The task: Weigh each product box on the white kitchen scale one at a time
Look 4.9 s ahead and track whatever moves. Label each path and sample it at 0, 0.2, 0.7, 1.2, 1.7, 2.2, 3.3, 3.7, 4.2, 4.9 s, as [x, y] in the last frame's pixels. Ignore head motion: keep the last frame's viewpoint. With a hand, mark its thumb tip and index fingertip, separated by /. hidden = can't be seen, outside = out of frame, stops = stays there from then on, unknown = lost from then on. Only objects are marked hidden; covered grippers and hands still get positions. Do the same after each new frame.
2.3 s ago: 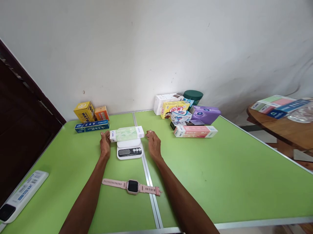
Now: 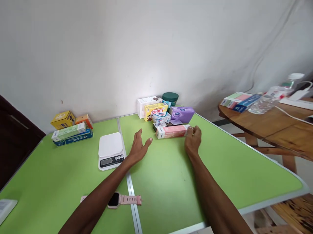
pink toothpaste box: [174, 132] [173, 131] [154, 138] [111, 133] [110, 141] [110, 143] [110, 143] [109, 143] [68, 128] [67, 129]
left hand: [152, 138]/[143, 129] [162, 135]/[151, 127] [142, 140]/[135, 133] [95, 134]/[98, 138] [95, 141]/[95, 149] [84, 142]/[93, 144] [88, 145]/[91, 142] [96, 148]/[94, 144] [56, 130]/[54, 131] [80, 134]/[71, 126]
right hand: [192, 126]/[191, 127] [188, 126]/[186, 125] [168, 136]/[167, 131] [127, 128]/[128, 127] [124, 134]/[124, 137] [132, 135]/[129, 140] [132, 138]/[129, 137] [121, 143]/[122, 137] [76, 121]/[85, 120] [119, 122]/[122, 118]

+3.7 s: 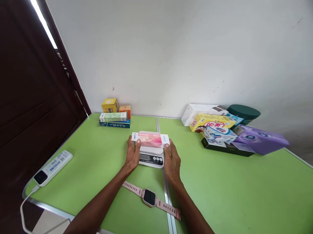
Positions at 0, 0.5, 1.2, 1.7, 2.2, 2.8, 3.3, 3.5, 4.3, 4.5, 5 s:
pink toothpaste box: [150, 139] [115, 111] [112, 113] stops
black and white R&O box: [228, 148] [228, 148] [228, 148] [228, 148] [216, 145] [209, 160] [208, 164] [209, 169] [152, 137] stops
blue and white soap box: [220, 135] [220, 135] [220, 135] [220, 135] [222, 132] [215, 146] [208, 157] stops
left hand: [137, 139]/[132, 134] [106, 111]/[103, 111] [128, 121]/[120, 111] [210, 139]/[195, 130] [220, 129]/[211, 126] [208, 139]/[202, 139] [198, 159]/[179, 143] [205, 170]/[182, 151] [143, 135]/[136, 130] [139, 136]/[135, 131] [126, 133]/[128, 133]
right hand: [167, 144]/[165, 138] [127, 108]/[130, 108] [172, 122]/[170, 118] [277, 151]/[259, 149] [246, 136]/[237, 132] [238, 151]/[226, 148] [236, 167]/[233, 161] [237, 179]/[235, 173] [165, 140]/[168, 133] [170, 141]/[170, 135] [177, 143]/[174, 139]

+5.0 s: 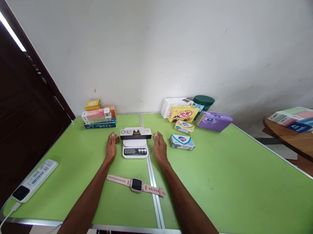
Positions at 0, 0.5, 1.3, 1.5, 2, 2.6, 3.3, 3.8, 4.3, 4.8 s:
black and white R&O box: [135, 133] [135, 133] [135, 133] [137, 134] [109, 128] [97, 132] stops
blue and white soap box: [182, 142] [182, 142] [182, 142] [182, 142] [182, 142] [182, 142] [182, 142] [184, 141] [176, 145] [177, 148]
yellow and white soap box: [184, 127] [184, 127] [184, 127] [184, 127] [184, 127] [184, 127] [184, 127] [186, 125] [190, 133] [179, 141]
left hand: [112, 133]/[115, 133] [112, 133]/[115, 133] [118, 136]/[117, 131] [127, 138]/[121, 130] [100, 130]/[94, 127] [96, 135]/[84, 129] [145, 138]/[134, 125] [183, 147]/[180, 134] [175, 152]/[165, 131] [174, 150]/[169, 131]
right hand: [156, 133]/[155, 132] [156, 134]/[154, 133] [155, 135]/[151, 133] [151, 137]/[147, 134] [118, 130]/[122, 125] [102, 132]/[106, 132] [197, 134]/[197, 131] [182, 127]/[189, 121] [189, 137]/[191, 130] [183, 149]/[188, 134]

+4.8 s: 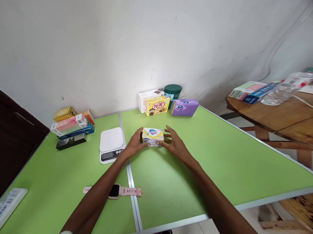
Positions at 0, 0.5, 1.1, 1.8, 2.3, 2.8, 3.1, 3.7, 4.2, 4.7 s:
blue and white soap box: [153, 142] [153, 145] [113, 141] [112, 142] [112, 142] [111, 142] [110, 141] [86, 147] [64, 163] [64, 158]
yellow and white soap box: [153, 135] [152, 137] [111, 134] [111, 134] [111, 134] [109, 135] [109, 134] [84, 139] [61, 155] [62, 151]
left hand: [150, 145]/[144, 127] [149, 147]/[145, 135] [108, 144]/[105, 133] [83, 139]/[92, 140] [88, 141]/[95, 140] [100, 143]/[99, 133] [103, 141]/[101, 134] [78, 146]/[82, 139] [68, 160]/[60, 157] [65, 153]/[42, 152]
right hand: [156, 142]/[161, 126] [153, 147]/[155, 136] [113, 144]/[115, 133] [132, 133]/[132, 131] [131, 133]/[130, 133] [118, 139]/[120, 131] [112, 141]/[114, 132] [81, 150]/[88, 136] [54, 163]/[65, 150] [93, 152]/[98, 137]

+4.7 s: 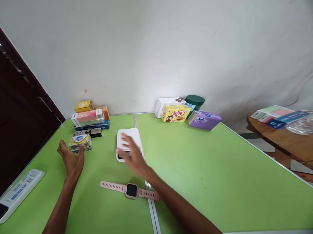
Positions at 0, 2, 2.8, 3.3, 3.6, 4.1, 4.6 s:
purple tissue pack: [204, 120] [183, 138] [135, 129] [127, 133] stops
left hand: [85, 144]/[63, 139] [180, 147]/[173, 137] [136, 130]/[128, 122] [104, 133]/[109, 130] [103, 134]/[109, 131] [104, 134]/[107, 131] [123, 141]/[116, 128]
right hand: [117, 149]/[120, 134] [199, 128]/[185, 133] [145, 132]/[139, 124] [148, 134]/[145, 131] [148, 135]/[144, 132] [149, 135]/[143, 134] [137, 142]/[138, 131]

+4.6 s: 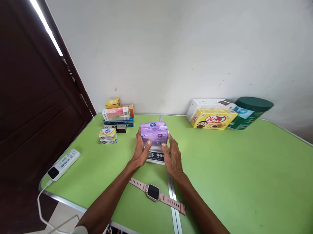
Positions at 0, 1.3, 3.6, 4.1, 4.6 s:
purple tissue pack: [154, 133] [109, 120] stops
yellow snack box: [214, 119] [214, 119] [219, 144] [225, 148] [226, 152]
white carton with brown squares: [207, 107] [207, 107] [223, 125] [228, 134] [228, 134]
dark green tub: [248, 113] [248, 113] [278, 142] [282, 151] [282, 151]
left hand: [150, 140]/[142, 126] [105, 119]/[99, 118] unknown
right hand: [164, 144]/[166, 132] [113, 121]/[114, 116] outside/[273, 135] [288, 176]/[265, 169] [253, 169]/[242, 162]

